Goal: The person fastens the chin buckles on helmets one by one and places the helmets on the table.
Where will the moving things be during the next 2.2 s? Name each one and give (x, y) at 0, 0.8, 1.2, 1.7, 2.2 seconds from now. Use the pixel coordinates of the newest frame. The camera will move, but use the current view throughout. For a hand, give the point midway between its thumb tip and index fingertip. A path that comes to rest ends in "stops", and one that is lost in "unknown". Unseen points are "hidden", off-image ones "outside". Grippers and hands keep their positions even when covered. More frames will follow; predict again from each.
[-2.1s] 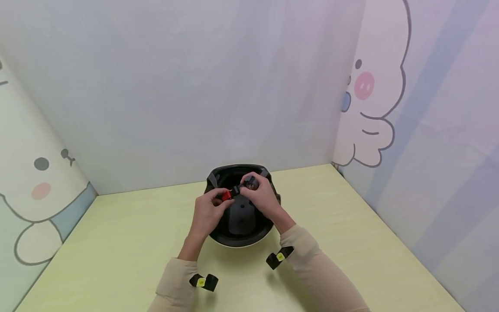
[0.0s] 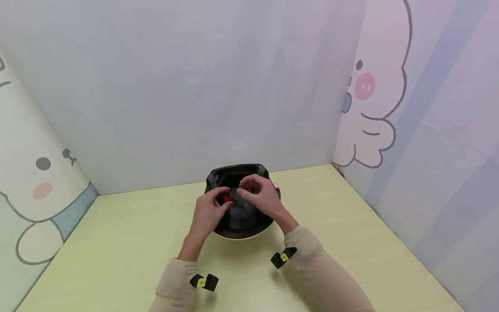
left hand: (229, 198) (216, 189) (205, 187) (201, 186) (206, 189)
right hand: (239, 189) (245, 186) (255, 183) (247, 200) (251, 202)

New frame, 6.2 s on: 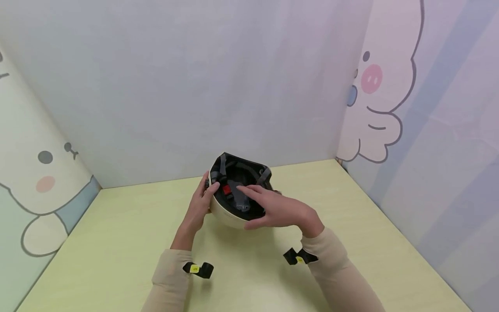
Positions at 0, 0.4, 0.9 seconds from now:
right hand: (240, 210) (236, 216) (238, 220)

